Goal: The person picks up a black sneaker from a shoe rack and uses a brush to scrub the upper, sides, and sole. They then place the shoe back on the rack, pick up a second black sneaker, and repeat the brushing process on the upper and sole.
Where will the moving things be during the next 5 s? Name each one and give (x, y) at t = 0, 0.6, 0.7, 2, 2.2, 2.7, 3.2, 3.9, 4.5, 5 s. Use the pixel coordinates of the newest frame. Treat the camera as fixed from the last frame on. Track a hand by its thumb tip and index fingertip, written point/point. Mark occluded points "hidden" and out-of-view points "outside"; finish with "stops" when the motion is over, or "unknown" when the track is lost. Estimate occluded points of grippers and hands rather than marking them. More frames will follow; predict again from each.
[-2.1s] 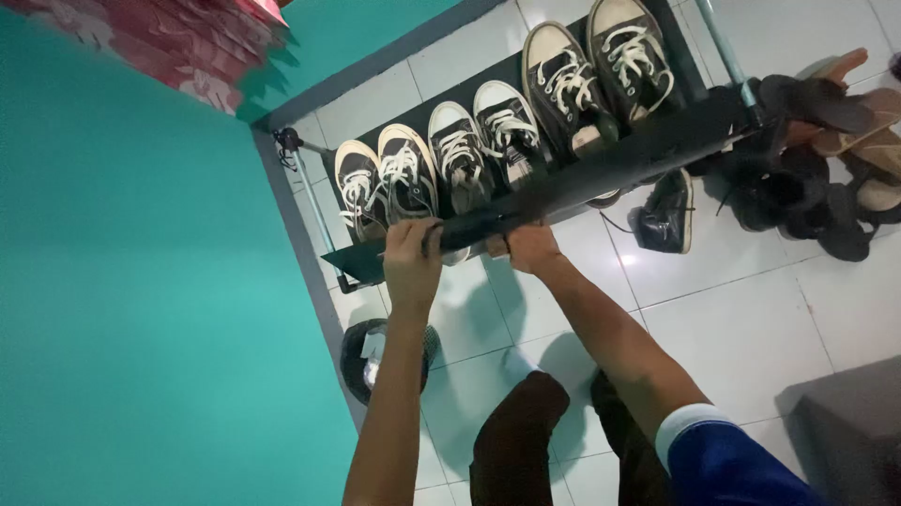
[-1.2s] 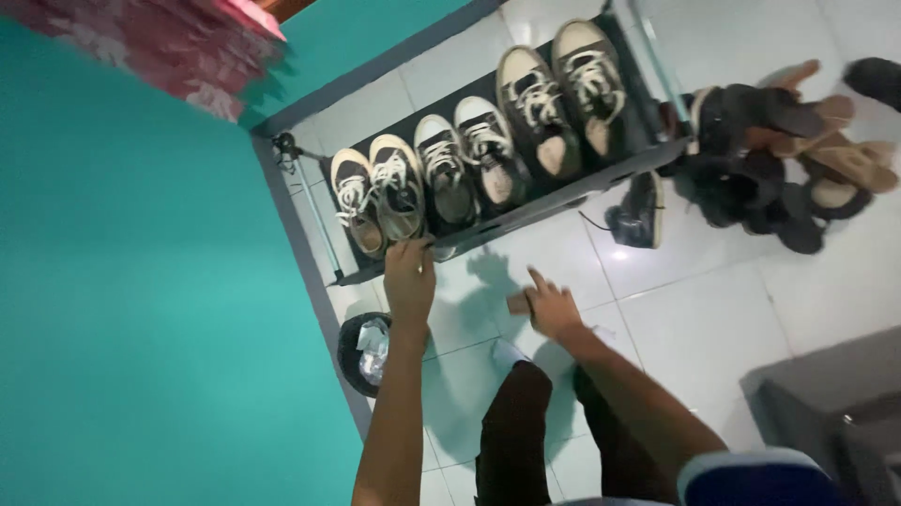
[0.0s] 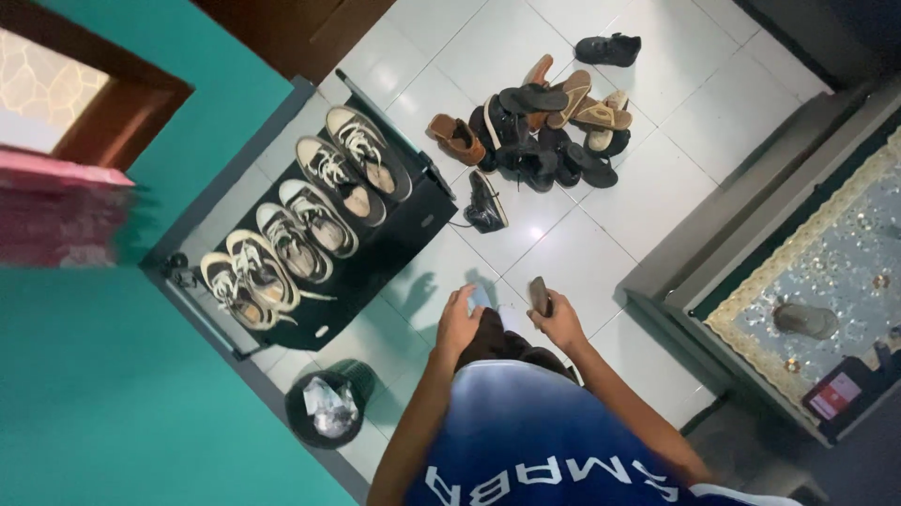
small wooden shoe brush: (541, 297) (547, 279) (549, 274) (566, 205) (533, 197) (465, 182) (478, 197) (463, 191) (452, 234) (418, 237)
black shoe rack cover flap: (376, 273) (376, 273) (376, 273) (376, 273) (376, 273) (394, 242) (393, 247) (399, 241) stops
left hand: (479, 309)/(473, 286) (510, 292)/(498, 257) (517, 285)/(503, 251) (527, 226)/(526, 229) (468, 255)/(468, 257) (373, 254)/(372, 253) (373, 271)/(375, 266) (386, 247)/(393, 239) (356, 304)/(364, 300) (305, 307)/(312, 288)
right hand: (528, 312)/(540, 293) (538, 282)/(545, 281) (541, 277)/(547, 273) (562, 212)/(564, 200) (533, 210)/(527, 189) (470, 194)/(463, 169) (469, 206)/(471, 189) (463, 188)/(457, 183) (448, 231)/(441, 227) (414, 235)/(411, 234)

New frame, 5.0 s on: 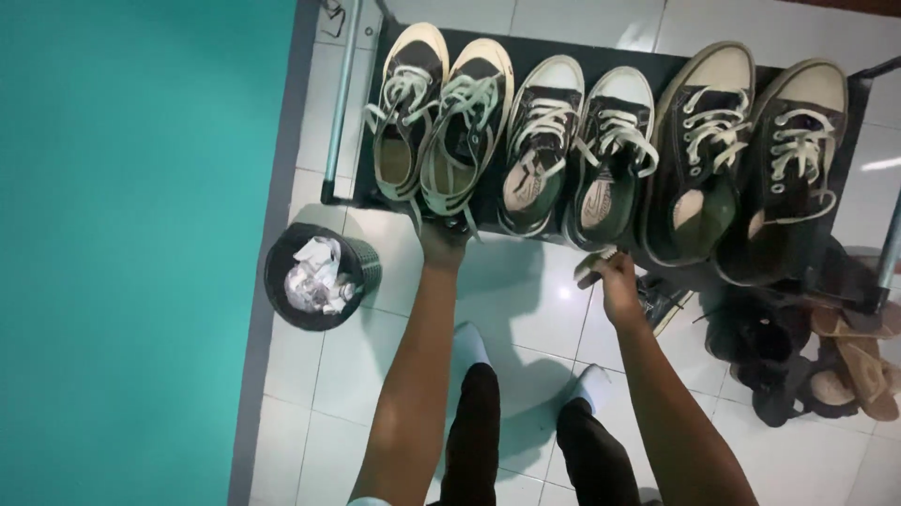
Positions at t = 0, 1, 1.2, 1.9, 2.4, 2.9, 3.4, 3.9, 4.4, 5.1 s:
black high-top sneaker with cream sole: (662, 302) (662, 302) (662, 302) (662, 302) (662, 302) (662, 302) (656, 328) (657, 423) outside outside
small wooden shoe brush: (595, 267) (683, 312) (644, 372) (691, 355) (669, 434) (684, 447) (670, 441) outside outside outside
left hand: (415, 196)/(439, 182) (578, 233)/(613, 228) (581, 240)/(618, 233) (619, 270)/(617, 263) (632, 319)/(613, 317) (636, 358)/(629, 355) (635, 338)/(624, 336) (633, 403)/(609, 389) outside outside
right hand: (595, 261)/(591, 255) (679, 312)/(696, 291) (642, 370)/(650, 356) (682, 349)/(691, 334) (665, 432)/(672, 425) (677, 438)/(685, 431) (664, 441)/(681, 429) (689, 491)/(704, 482) outside outside

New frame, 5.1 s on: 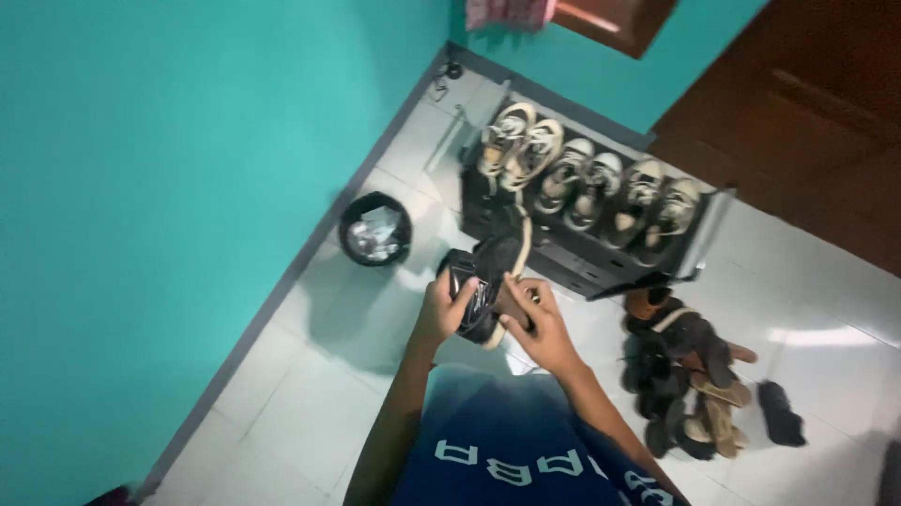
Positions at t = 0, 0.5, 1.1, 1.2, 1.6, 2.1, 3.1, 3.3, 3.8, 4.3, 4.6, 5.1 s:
black high-top sneaker with cream sole: (489, 278) (289, 255) (220, 176) (214, 156) (208, 80) (225, 74) (219, 98) (222, 94) (243, 103) (214, 93) (202, 79) (198, 64)
small wooden shoe brush: (514, 302) (376, 202) (329, 152) (335, 142) (327, 123) (273, 117) (276, 139) (308, 128) (259, 129) (276, 116) (278, 104) (271, 105)
left hand: (471, 280)/(468, 270) (321, 265)/(325, 260) (264, 215)/(270, 211) (256, 200)/(263, 197) (244, 137)/(255, 140) (255, 123)/(264, 122) (246, 127)/(264, 133) (250, 124)/(266, 128) (254, 143)/(272, 145) (243, 131)/(265, 140) (236, 128)/(254, 135) (237, 120)/(247, 122)
right hand: (504, 321)/(506, 277) (371, 215)/(370, 183) (325, 155)/(328, 139) (328, 143)/(331, 132) (323, 127)/(327, 114) (268, 132)/(264, 98) (258, 151)/(281, 123) (291, 140)/(316, 116) (248, 147)/(258, 111) (265, 132)/(280, 101) (266, 120)/(285, 88) (263, 118)/(277, 85)

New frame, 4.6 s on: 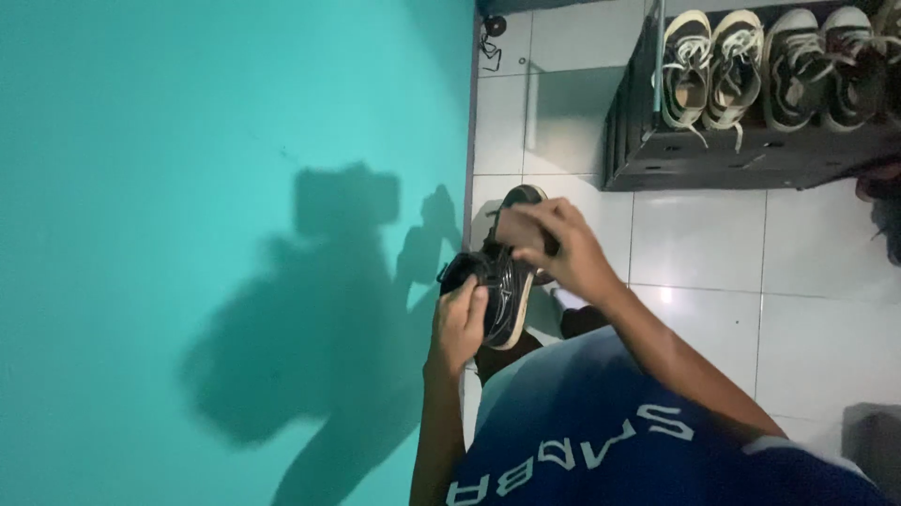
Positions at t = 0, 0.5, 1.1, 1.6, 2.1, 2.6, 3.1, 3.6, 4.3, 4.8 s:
black high-top sneaker with cream sole: (500, 271) (491, 255) (500, 248) (509, 236) (506, 241) (487, 225) (488, 226) (480, 243) (484, 254) (487, 250)
small wooden shoe brush: (524, 232) (529, 241) (541, 225) (574, 207) (538, 226) (514, 253) (502, 272) (550, 229) (538, 249) (554, 230)
left hand: (478, 285)/(481, 275) (478, 277)/(474, 267) (470, 256)/(472, 246) (472, 252)/(485, 244) (468, 255)/(478, 242) (469, 255)/(477, 242) (464, 250)/(468, 244) (450, 252)/(451, 240) (438, 265)/(455, 273) (438, 265)/(456, 271)
right hand: (517, 259)/(521, 207) (528, 262)/(521, 211) (526, 256)/(536, 206) (551, 231)/(576, 185) (525, 254)/(538, 203) (508, 276)/(518, 223) (502, 291)/(509, 236) (533, 253)/(551, 208) (522, 272)/(539, 221) (534, 258)/(555, 208)

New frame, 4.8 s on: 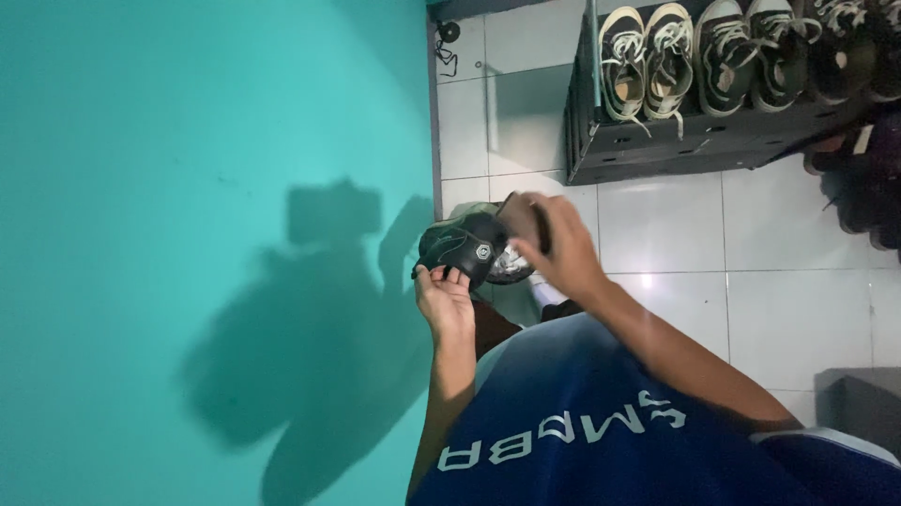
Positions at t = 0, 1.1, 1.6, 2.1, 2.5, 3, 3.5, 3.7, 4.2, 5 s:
black high-top sneaker with cream sole: (465, 246) (460, 247) (482, 256) (493, 265) (502, 278) (488, 277) (464, 278) (465, 275) (478, 278) (488, 264)
small wooden shoe brush: (522, 222) (532, 212) (532, 211) (538, 184) (524, 193) (515, 201) (497, 222) (524, 196) (522, 185) (526, 172)
left hand: (417, 266)/(436, 270) (417, 268)/(429, 270) (444, 276)/(453, 259) (476, 298)/(468, 295) (490, 304)/(476, 308) (456, 295)/(460, 284) (407, 284)/(424, 270) (406, 287)/(428, 271) (419, 284)/(441, 271) (429, 276)/(450, 260)
right hand: (505, 252)/(520, 200) (524, 234)/(526, 192) (523, 233)/(525, 194) (528, 209)/(534, 168) (520, 214)/(522, 175) (514, 216)/(519, 185) (508, 236)/(506, 206) (528, 209)/(530, 185) (521, 203)/(528, 172) (528, 182)/(530, 164)

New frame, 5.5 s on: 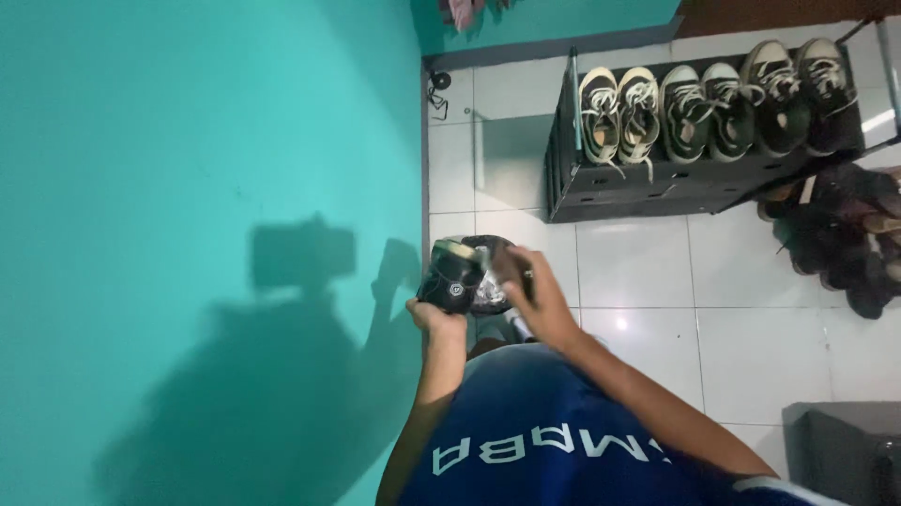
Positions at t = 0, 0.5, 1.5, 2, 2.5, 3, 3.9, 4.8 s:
black high-top sneaker with cream sole: (452, 275) (447, 287) (443, 278) (423, 269) (439, 282) (440, 303) (420, 303) (426, 302)
small wooden shoe brush: (507, 268) (496, 266) (454, 296) (447, 292) (481, 254) (488, 231) (484, 259) (482, 249)
left hand: (413, 295)/(432, 277) (406, 310)/(425, 291) (408, 298)/(422, 291) (385, 297)/(393, 283) (404, 311)/(412, 291) (420, 332)/(424, 324) (360, 321)/(382, 299) (366, 322)/(389, 300)
right hand: (503, 283)/(511, 251) (483, 288)/(501, 249) (459, 314)/(461, 277) (452, 311)/(452, 268) (472, 272)/(488, 235) (477, 250)/(490, 214) (484, 267)/(491, 244) (478, 258)/(484, 235)

